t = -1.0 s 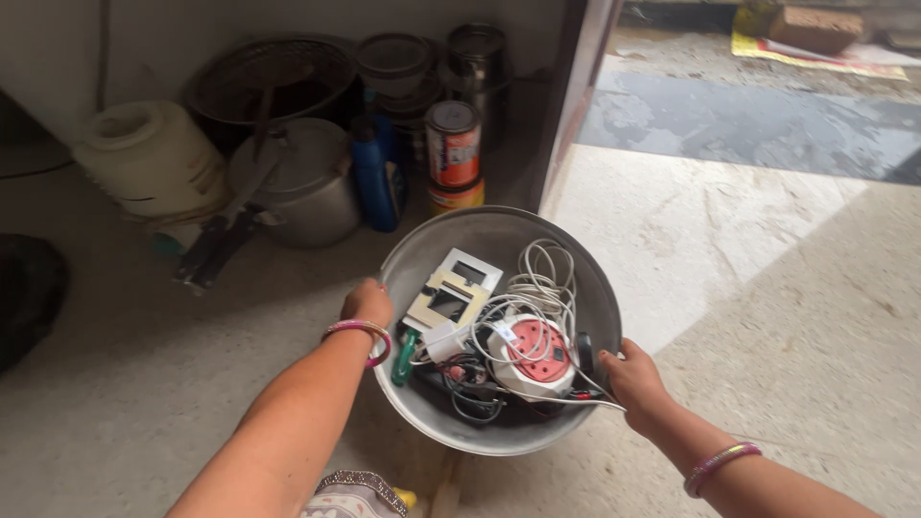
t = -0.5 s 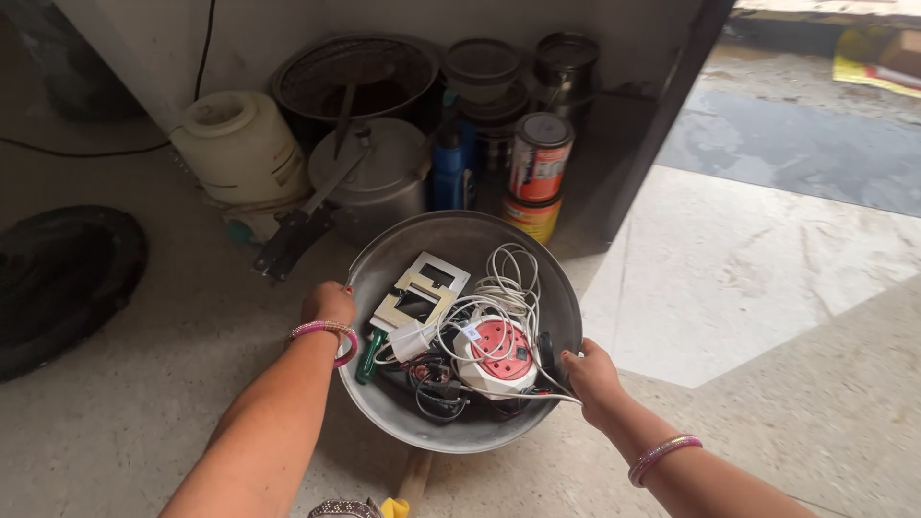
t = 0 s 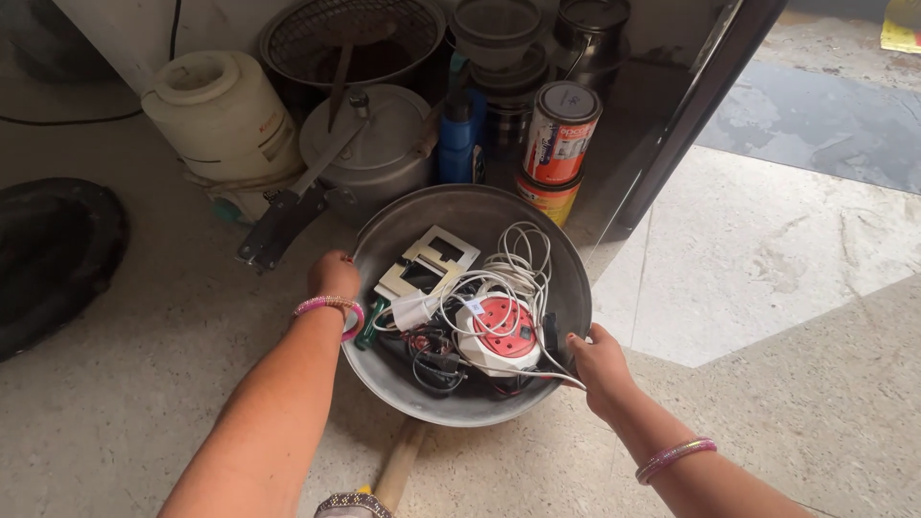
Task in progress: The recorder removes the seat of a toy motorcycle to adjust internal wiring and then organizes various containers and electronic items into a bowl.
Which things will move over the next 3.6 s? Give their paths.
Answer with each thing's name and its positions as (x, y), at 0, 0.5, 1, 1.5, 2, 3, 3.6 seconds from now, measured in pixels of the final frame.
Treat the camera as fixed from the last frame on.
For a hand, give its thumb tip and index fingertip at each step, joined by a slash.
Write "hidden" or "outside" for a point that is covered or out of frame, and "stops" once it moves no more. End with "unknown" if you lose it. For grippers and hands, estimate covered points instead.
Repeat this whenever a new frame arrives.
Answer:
metal bowl filled with cables and electrical items: (466, 305) (464, 292) (452, 288) (457, 283) (465, 297) (622, 363) (632, 369)
left hand: (346, 262)/(349, 257) (361, 256)/(350, 241) (446, 229)/(419, 229) (366, 266)/(338, 278) (355, 253)/(334, 280) (502, 272)/(490, 306) (534, 289)/(502, 307)
right hand: (571, 335)/(568, 330) (579, 322)/(590, 318) (578, 312)/(586, 300) (576, 334)/(584, 323) (567, 347)/(572, 328) (733, 457)/(737, 431) (739, 470)/(743, 449)

